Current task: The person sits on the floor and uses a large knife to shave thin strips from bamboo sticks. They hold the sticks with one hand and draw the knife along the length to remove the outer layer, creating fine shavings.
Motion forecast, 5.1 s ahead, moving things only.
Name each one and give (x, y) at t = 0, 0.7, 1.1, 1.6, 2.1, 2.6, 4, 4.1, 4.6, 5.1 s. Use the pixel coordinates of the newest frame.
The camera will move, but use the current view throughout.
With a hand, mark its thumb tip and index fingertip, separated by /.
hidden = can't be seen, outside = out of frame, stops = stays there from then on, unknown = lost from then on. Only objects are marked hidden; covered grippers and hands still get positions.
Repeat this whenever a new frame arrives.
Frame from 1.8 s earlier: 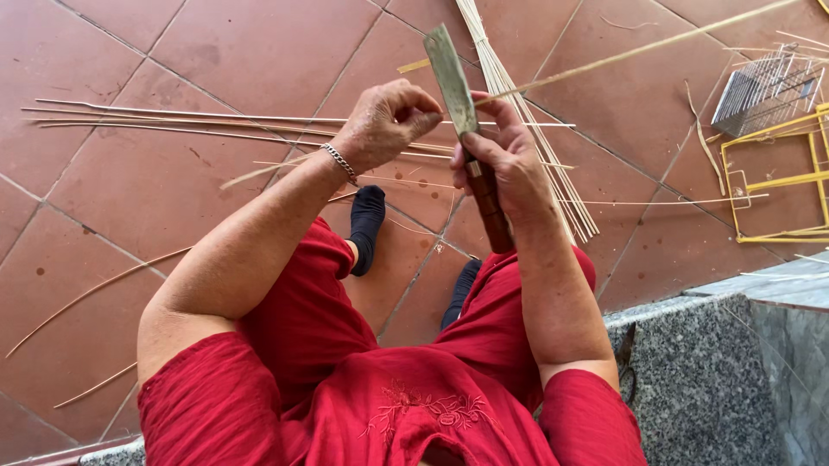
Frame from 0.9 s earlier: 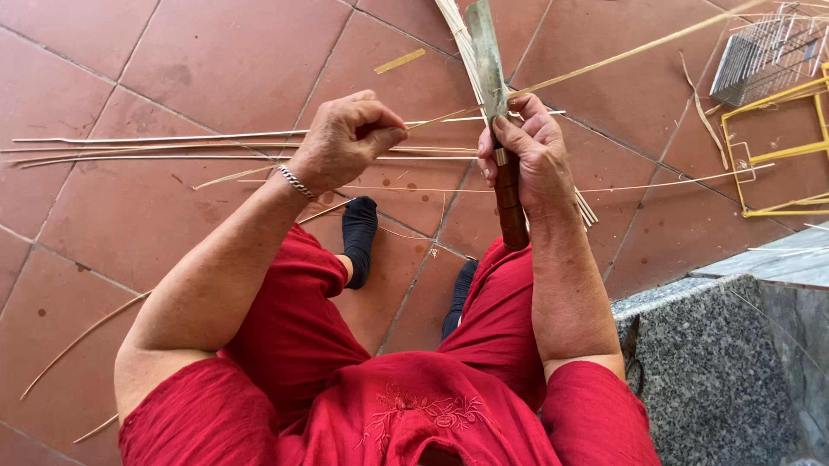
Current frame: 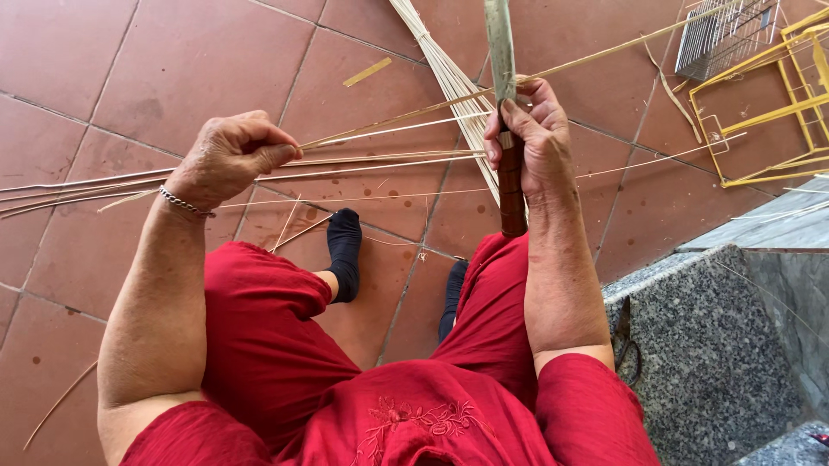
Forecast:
large knife with wooden handle: (506, 106) (515, 98) (447, 117) (452, 122) (473, 113) (492, 102) (454, 121) (466, 118) (424, 142) (450, 129)
long thin bamboo strip: (421, 111) (410, 112) (393, 123) (384, 137) (364, 142) (347, 144) (369, 136) (349, 144) (355, 150) (371, 144)
left hand: (296, 155)/(298, 151) (284, 153)/(286, 150) (355, 148)/(359, 139) (382, 145)/(380, 144) (357, 152)/(355, 151) (336, 152)/(334, 152) (368, 143)/(369, 141) (363, 147)/(363, 145) (382, 147)/(385, 140) (369, 153)/(368, 147)
right hand: (509, 99)/(512, 86) (511, 90)/(516, 83) (446, 116)/(453, 105) (451, 120)/(459, 104) (472, 106)/(478, 94) (488, 97)/(494, 90) (452, 115)/(454, 107) (468, 110)/(469, 99) (424, 139)/(425, 124) (454, 120)/(456, 115)

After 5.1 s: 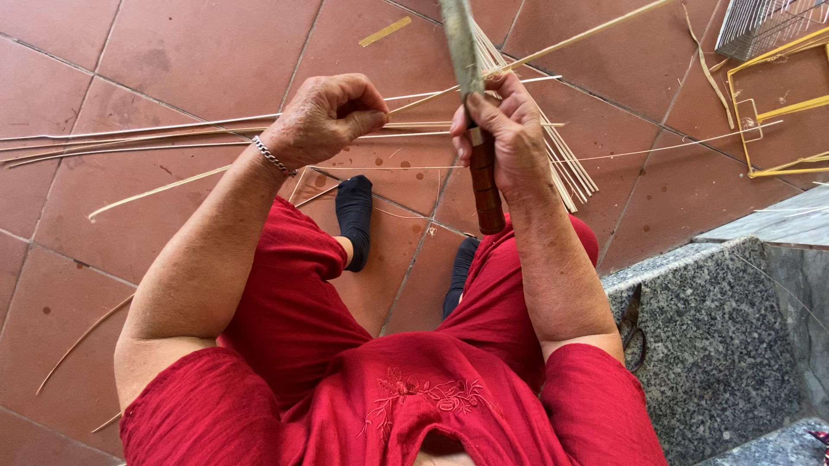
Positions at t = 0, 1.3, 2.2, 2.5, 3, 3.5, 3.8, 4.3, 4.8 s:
large knife with wooden handle: (471, 101) (469, 95) (555, 80) (502, 95) (466, 115) (433, 132) (467, 111) (430, 132) (502, 100)
long thin bamboo strip: (386, 114) (338, 124) (268, 144) (248, 168) (303, 157) (320, 156) (305, 154) (368, 125) (350, 128)
left hand: (383, 123)/(382, 117) (376, 119)/(378, 114) (361, 118)/(362, 113) (364, 104)/(369, 110) (388, 121)/(387, 124) (397, 125)/(396, 123) (386, 127)/(390, 121) (400, 119)/(401, 110) (382, 121)/(383, 118)
right hand: (477, 91)/(479, 86) (471, 90)/(478, 83) (566, 61)/(556, 54) (508, 87)/(504, 65) (467, 109)/(467, 88) (436, 125)/(433, 107) (470, 105)/(470, 90) (431, 125)/(428, 107) (508, 87)/(504, 77)

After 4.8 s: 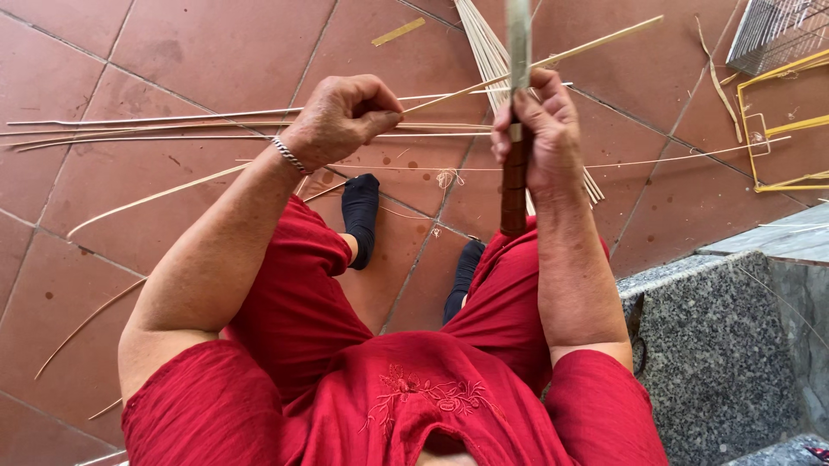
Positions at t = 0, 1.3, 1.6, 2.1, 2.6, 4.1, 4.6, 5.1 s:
large knife with wooden handle: (517, 104) (528, 102) (497, 118) (466, 158) (476, 141) (464, 152) stops
long thin bamboo strip: (363, 126) (261, 151) (250, 165) (227, 175) (215, 184) stops
left hand: (396, 120)/(397, 117) (393, 112)/(392, 112) (391, 103)/(396, 109) (426, 96)/(421, 97) (419, 103)/(421, 101) (428, 119)/(428, 120) stops
right hand: (524, 91)/(520, 80) (530, 87)/(528, 64) (500, 110)/(500, 60) (464, 121)/(455, 77) (509, 108)/(464, 108) (492, 134)/(437, 115) (493, 134)/(438, 115) (486, 141)/(439, 116)

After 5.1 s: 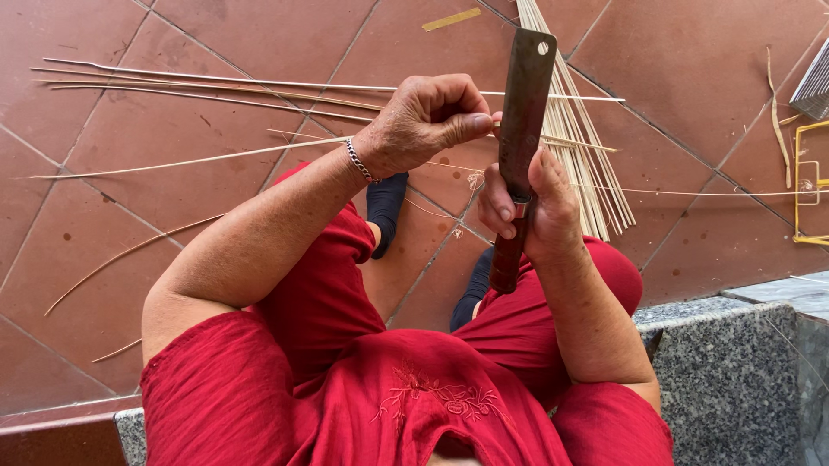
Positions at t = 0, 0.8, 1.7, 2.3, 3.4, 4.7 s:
large knife with wooden handle: (517, 160) (515, 161) (541, 150) (523, 148) (535, 144) (529, 127)
long thin bamboo strip: (266, 153) (268, 145) (276, 121) (279, 130) (308, 128) (327, 121)
left hand: (486, 124)/(482, 122) (496, 130)/(476, 127) (489, 122)/(478, 121) (498, 125)/(486, 124) (502, 126)/(486, 128) (483, 109)/(483, 105)
right hand: (547, 154)/(498, 120) (545, 155)/(499, 120) (576, 143)/(502, 129) (562, 132)/(501, 115) (569, 128)/(503, 127) (568, 107)/(506, 99)

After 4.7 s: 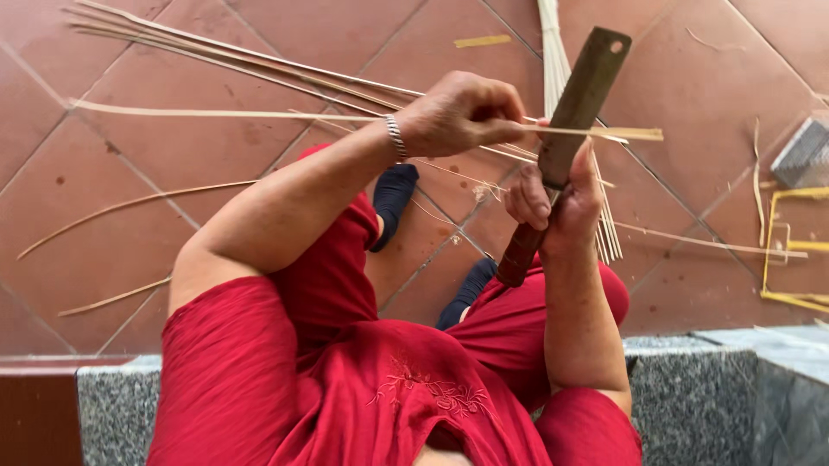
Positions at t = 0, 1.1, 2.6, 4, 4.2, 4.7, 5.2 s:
large knife with wooden handle: (558, 158) (639, 172) (642, 190) (656, 186) (652, 187) (509, 189) (501, 200)
long thin bamboo strip: (367, 119) (364, 125) (475, 188) (523, 146) (515, 150) (513, 161) (514, 151)
left hand: (518, 134)/(517, 130) (510, 128)/(505, 122) (559, 164)/(560, 151) (408, 17)/(421, 29) (391, 22)/(407, 33) (427, 47)/(437, 53) (537, 148)/(527, 136)
right hand: (599, 145)/(541, 128) (692, 157)/(636, 115) (666, 168)/(637, 165) (698, 167)/(666, 148) (692, 166)/(658, 146) (520, 163)/(507, 166) (515, 162)/(503, 170)

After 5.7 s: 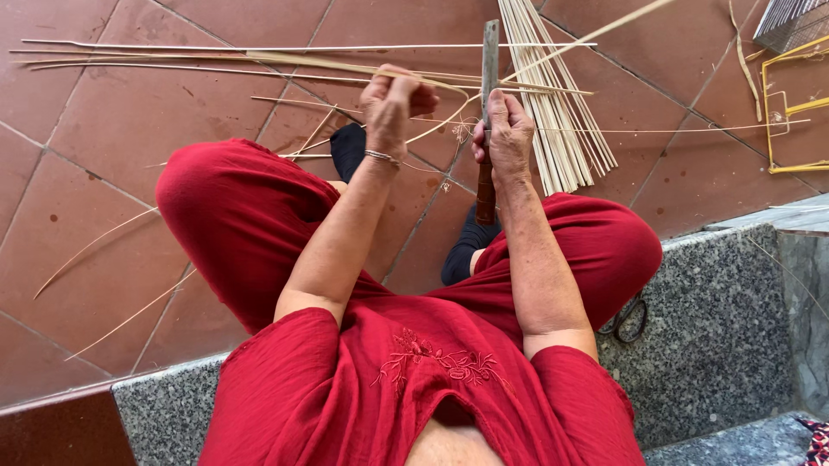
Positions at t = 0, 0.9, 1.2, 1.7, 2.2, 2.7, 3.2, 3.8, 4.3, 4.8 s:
large knife with wooden handle: (487, 123) (514, 121) (529, 113) (558, 102) (465, 138) (470, 130) (485, 127) (507, 120) (486, 126) (463, 138)
long thin bamboo strip: (464, 104) (424, 118) (430, 115) (479, 99) (459, 112) (458, 107) (438, 111) (433, 105) (453, 103) (453, 109)
left hand: (409, 76)/(415, 78) (285, 84)/(283, 81) (287, 63)/(290, 59) (341, 42)/(347, 36) (376, 56)/(361, 32) (427, 82)/(432, 82) (354, 91)/(363, 94) (318, 73)/(329, 75) (353, 53)/(364, 56) (366, 55)/(380, 59)
right hand: (497, 93)/(485, 108) (530, 90)/(514, 96) (549, 85)/(533, 87) (583, 81)/(567, 71) (468, 108)/(461, 117) (479, 99)/(469, 114) (499, 97)/(485, 107) (526, 90)/(509, 96) (503, 97)/(485, 104) (475, 106)/(460, 110)

